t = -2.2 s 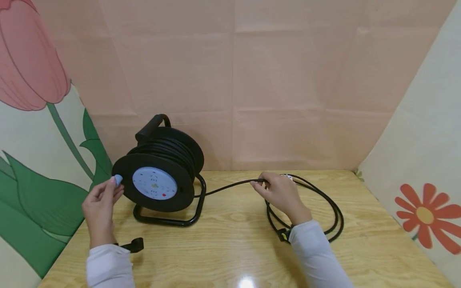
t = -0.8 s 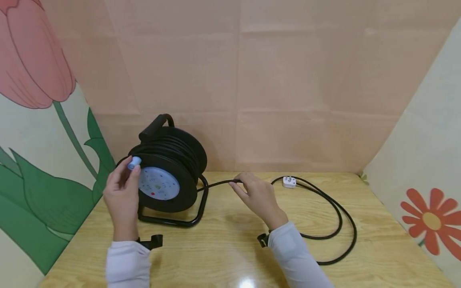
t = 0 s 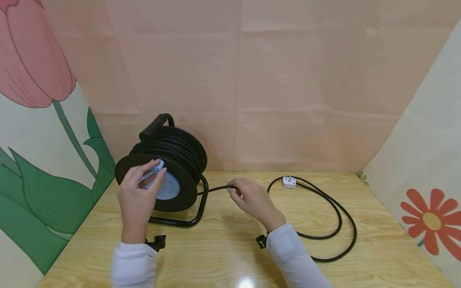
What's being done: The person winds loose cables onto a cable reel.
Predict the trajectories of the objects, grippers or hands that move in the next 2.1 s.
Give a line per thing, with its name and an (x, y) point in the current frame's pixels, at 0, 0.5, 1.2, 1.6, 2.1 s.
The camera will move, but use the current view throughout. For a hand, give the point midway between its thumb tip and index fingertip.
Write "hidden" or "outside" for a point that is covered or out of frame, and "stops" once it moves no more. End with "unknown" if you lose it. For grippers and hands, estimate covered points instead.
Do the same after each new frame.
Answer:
left hand: (174, 167) (186, 171) (199, 178) (200, 182) (201, 189)
right hand: (239, 189) (239, 194) (235, 198) (238, 203) (253, 203)

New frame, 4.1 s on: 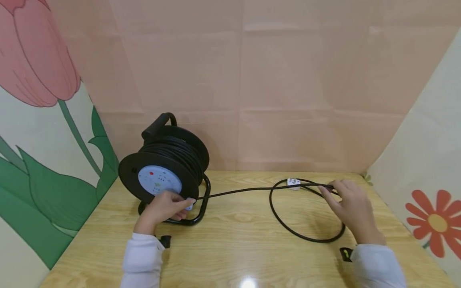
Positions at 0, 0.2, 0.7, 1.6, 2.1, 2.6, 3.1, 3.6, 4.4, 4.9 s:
black cable with white plug: hidden (296, 187) (291, 193) (288, 198) (287, 200) (285, 201) (283, 203) (282, 198) stops

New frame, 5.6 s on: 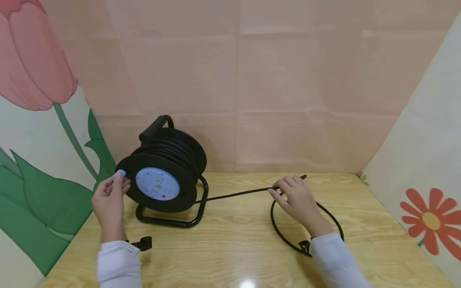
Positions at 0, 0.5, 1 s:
black cable with white plug: (274, 197) (272, 196) (283, 168)
left hand: (133, 174) (133, 170) (137, 164)
right hand: (284, 192) (276, 189) (262, 182)

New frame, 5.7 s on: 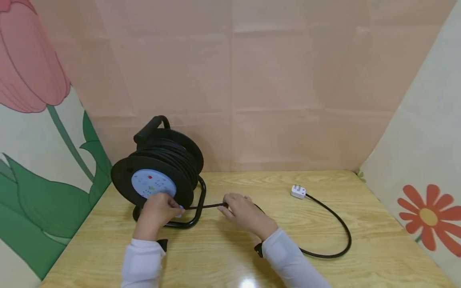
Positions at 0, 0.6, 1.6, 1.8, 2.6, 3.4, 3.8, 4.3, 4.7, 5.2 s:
black cable with white plug: (262, 210) (249, 219) (282, 215) (286, 212) (290, 204) (291, 208) (287, 209) (284, 209) (281, 207) (277, 204)
left hand: (192, 213) (185, 215) (186, 213) (184, 213) (171, 216) (158, 211) (150, 206) (141, 200) (136, 196) (132, 191)
right hand: (233, 210) (250, 223) (309, 224) (327, 218) (333, 206) (325, 211) (322, 212) (321, 213) (325, 212) (326, 209)

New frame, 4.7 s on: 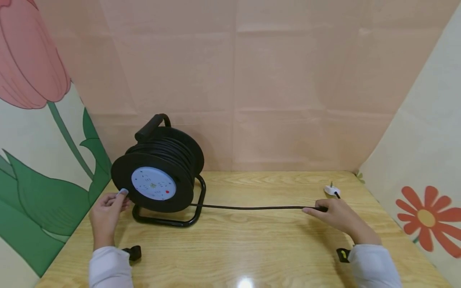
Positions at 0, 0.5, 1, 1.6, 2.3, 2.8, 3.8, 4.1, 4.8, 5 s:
black cable with white plug: (281, 207) (277, 203) (269, 201) (265, 202) (262, 206) (259, 209) (251, 213) (249, 214) stops
left hand: (137, 194) (133, 189) (126, 181) (126, 174) (127, 169) (129, 168) (150, 163) (160, 164) (181, 171) (183, 173)
right hand: (325, 212) (325, 209) (319, 204) (316, 206) (326, 213) (325, 212) (314, 218) (309, 223) (298, 219) (296, 222)

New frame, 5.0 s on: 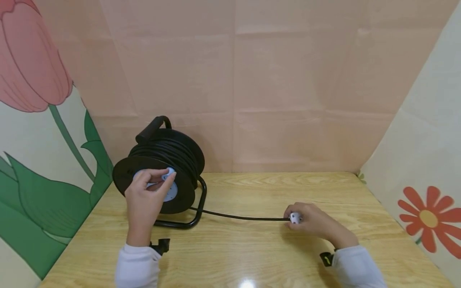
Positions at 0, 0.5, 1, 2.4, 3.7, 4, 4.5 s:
black cable with white plug: (248, 218) (245, 218) (239, 220) (218, 213) (209, 215) (205, 215) (201, 215)
left hand: (184, 174) (190, 177) (195, 185) (196, 208) (175, 217) (169, 216) (164, 215)
right hand: (297, 223) (292, 224) (281, 226) (248, 219) (223, 219) (219, 219) (216, 216)

